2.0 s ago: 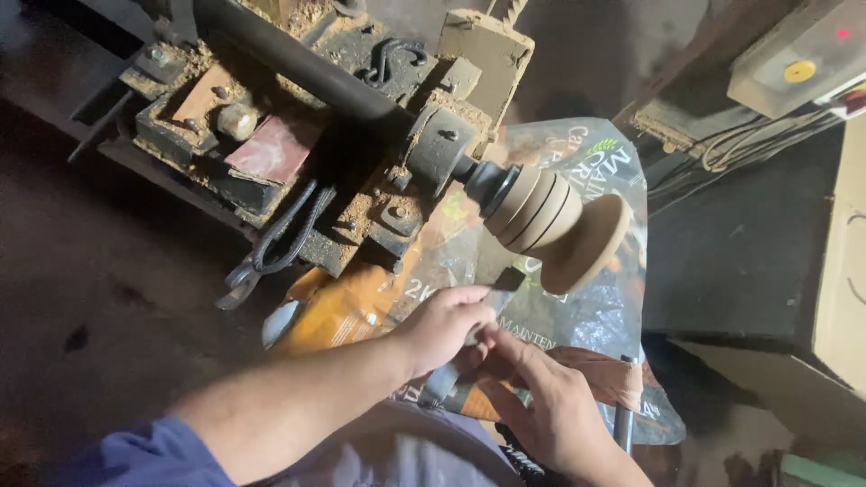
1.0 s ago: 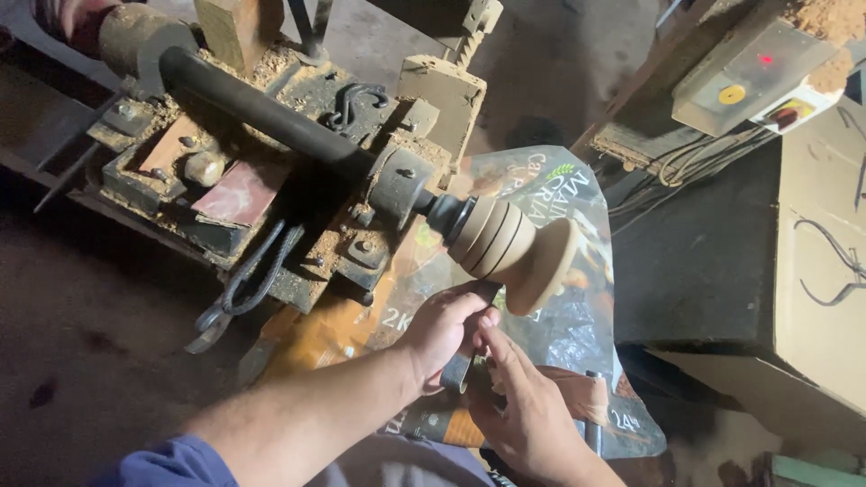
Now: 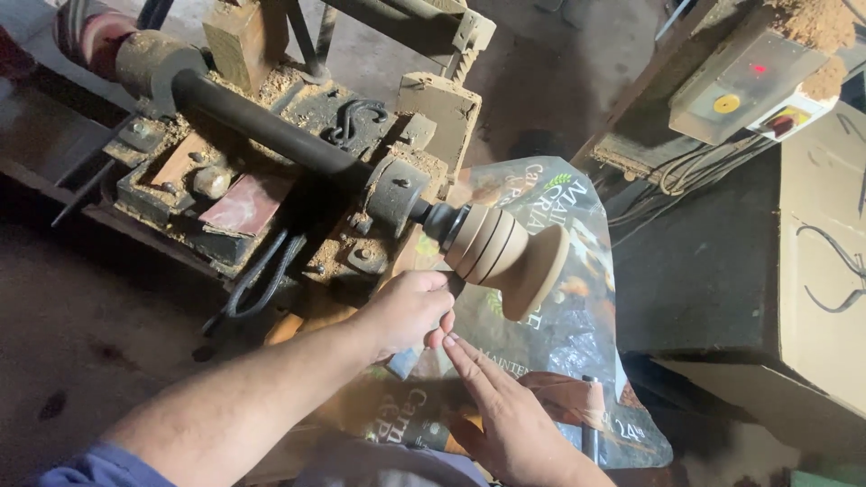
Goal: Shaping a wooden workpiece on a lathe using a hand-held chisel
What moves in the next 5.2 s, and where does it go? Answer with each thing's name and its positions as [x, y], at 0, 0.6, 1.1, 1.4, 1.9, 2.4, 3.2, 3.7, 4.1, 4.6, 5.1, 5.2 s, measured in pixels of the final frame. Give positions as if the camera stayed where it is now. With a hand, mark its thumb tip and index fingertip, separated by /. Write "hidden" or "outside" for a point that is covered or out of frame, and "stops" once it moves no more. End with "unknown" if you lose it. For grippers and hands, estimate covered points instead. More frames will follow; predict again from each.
flat steel chisel blade: [430, 325] [438, 329] [422, 335] [440, 377] [435, 324] [444, 276] [444, 271] [464, 272] [461, 269] [463, 268] [457, 262] [458, 263]
left hand: [440, 307]/[444, 323] [448, 310]/[452, 322] [437, 316]/[437, 337] [428, 374]/[458, 352] [410, 349]/[431, 307] [444, 283]/[457, 244] [436, 300]/[454, 247] [470, 310]/[480, 281] [456, 296]/[477, 269] [436, 283]/[452, 290] [455, 289]/[469, 238] [458, 292]/[470, 242]
right hand: [447, 418]/[441, 338] [449, 414]/[451, 331] [446, 410]/[434, 347] [482, 375]/[467, 368] [473, 304]/[484, 302] [462, 260]/[454, 242] [462, 250]/[458, 242] [455, 251]/[446, 248] [463, 254]/[450, 241] [473, 271]/[468, 245] [469, 271]/[461, 236] [469, 272]/[458, 237]

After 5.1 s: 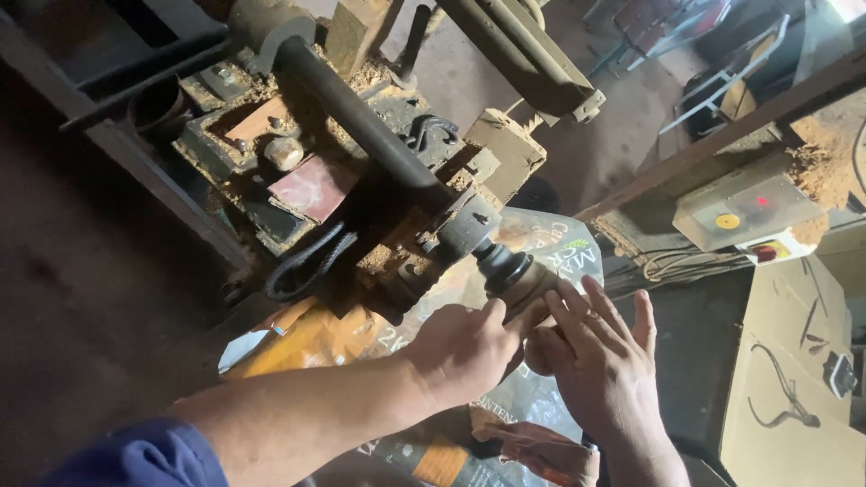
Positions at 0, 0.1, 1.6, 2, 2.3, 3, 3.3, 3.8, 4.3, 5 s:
flat steel chisel blade: [525, 317] [524, 317] [489, 312] [506, 329] [511, 329] [529, 325] [528, 329] [525, 325] [532, 347] [514, 364]
left hand: [502, 336]/[537, 295] [502, 339]/[535, 299] [480, 319]/[508, 295] [495, 335]/[522, 305] [499, 338]/[537, 302] [500, 332]/[547, 305] [494, 331]/[537, 311] [506, 336]/[529, 309] [505, 344]/[548, 322] [486, 383]/[508, 361]
right hand: [547, 334]/[546, 299] [547, 335]/[545, 299] [518, 335]/[511, 297] [524, 339]/[532, 309] [539, 330]/[538, 302] [551, 342]/[560, 303] [555, 344]/[562, 305] [550, 338]/[555, 303] [560, 357]/[570, 319] [522, 436]/[532, 390]

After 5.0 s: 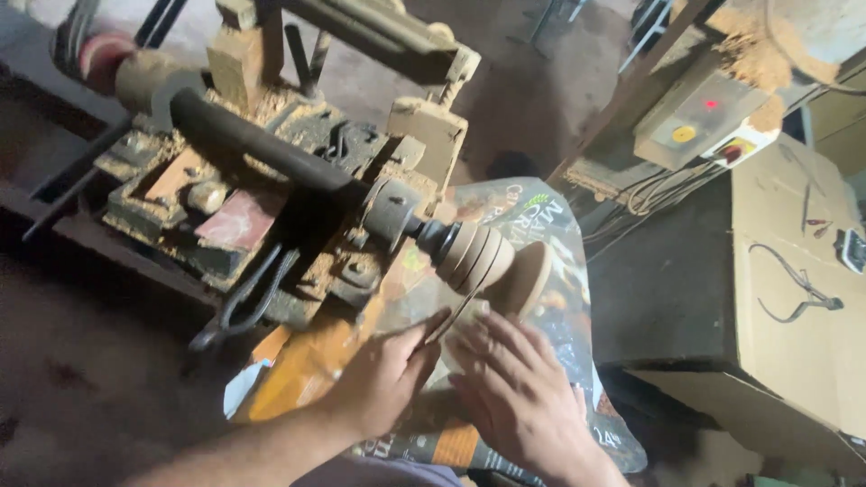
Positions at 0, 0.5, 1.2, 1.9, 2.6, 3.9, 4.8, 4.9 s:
flat steel chisel blade: [449, 319] [436, 369] [462, 352] [459, 354] [452, 351] [422, 338] stops
left hand: [424, 344]/[446, 319] [438, 354]/[443, 331] [477, 318]/[480, 339] [479, 323]/[479, 363] [471, 321]/[470, 359] [437, 319]/[437, 326] stops
right hand: [452, 380]/[449, 335] [458, 381]/[463, 352] [473, 384]/[479, 378] [466, 393]/[470, 370] [461, 395]/[461, 368] [446, 390]/[448, 314] stops

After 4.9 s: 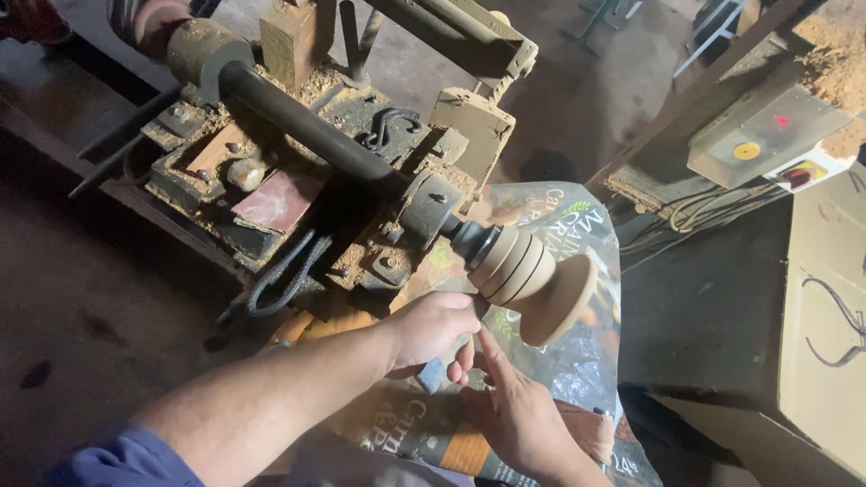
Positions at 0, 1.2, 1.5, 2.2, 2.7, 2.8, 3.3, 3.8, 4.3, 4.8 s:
flat steel chisel blade: [453, 344] [486, 360] [489, 369] [500, 371] [507, 385] [507, 389] [510, 391] [510, 387] [486, 375] [486, 371]
left hand: [475, 325]/[467, 334] [504, 343]/[503, 354] [511, 350]/[506, 369] [518, 352]/[513, 370] [533, 363]/[520, 401] [531, 366]/[520, 396] [532, 369]/[554, 368] [531, 367]/[540, 379] [511, 353]/[502, 369] [505, 348]/[495, 369]
right hand: [463, 401]/[477, 320] [487, 395]/[506, 343] [501, 394]/[510, 389] [512, 390]/[518, 349] [527, 396]/[528, 388] [530, 399]/[533, 400] [537, 394]/[541, 397] [534, 396]/[535, 387] [509, 397]/[512, 352] [505, 394]/[507, 367]

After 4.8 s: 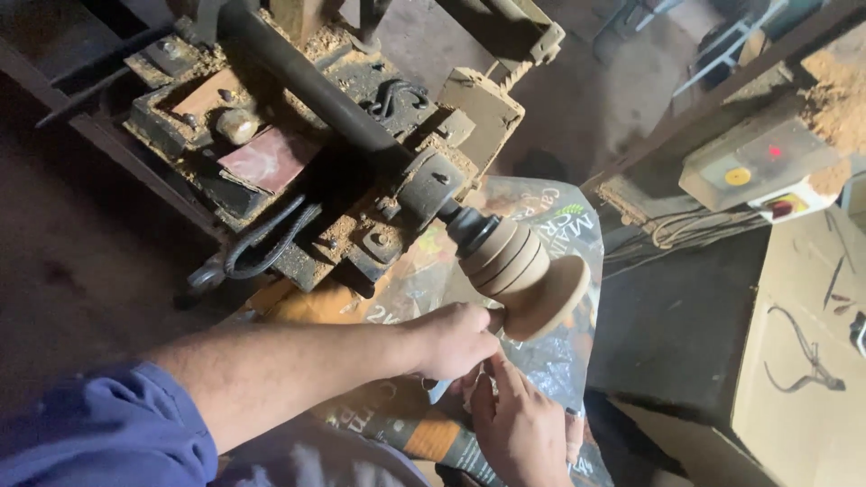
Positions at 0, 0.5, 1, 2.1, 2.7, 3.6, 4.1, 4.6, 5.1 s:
flat steel chisel blade: [467, 357] [466, 352] [459, 370] [561, 375] [531, 382] [681, 435] [564, 380] [536, 366] [532, 359]
crumpled brown rag: [574, 433] [574, 433] [574, 433] [574, 433] [574, 433] [556, 423] outside outside outside
left hand: [490, 337]/[478, 356] [482, 339]/[479, 350] [486, 350]/[490, 372] [516, 413]/[518, 441] [464, 425]/[467, 420] [585, 471]/[599, 473] outside [429, 440]/[458, 418] [419, 430]/[451, 410]
right hand: [482, 382]/[487, 356] [485, 374]/[484, 349] [494, 384]/[488, 357] [573, 374]/[565, 333] [532, 371]/[530, 336] [684, 434]/[661, 391] [568, 359]/[546, 345] [532, 367]/[532, 374] [532, 366]/[523, 357]

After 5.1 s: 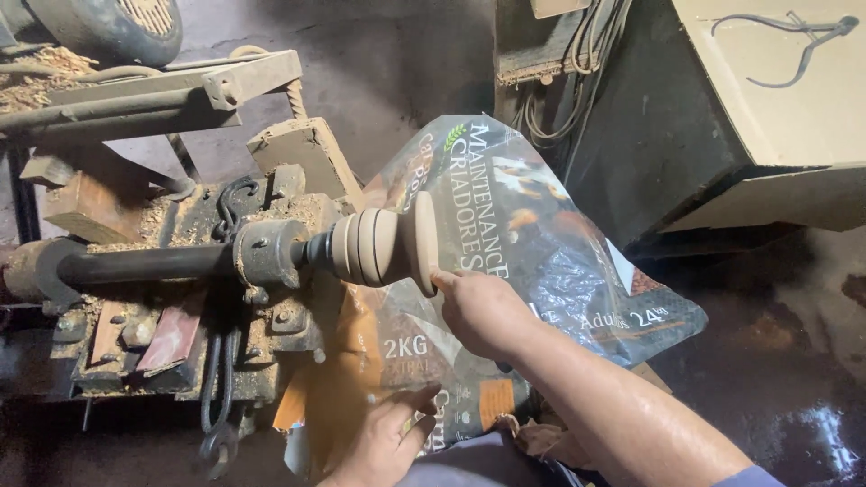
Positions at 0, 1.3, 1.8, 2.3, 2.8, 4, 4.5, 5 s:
flat steel chisel blade: [453, 295] hidden hidden [514, 336] [481, 295] [473, 279] stops

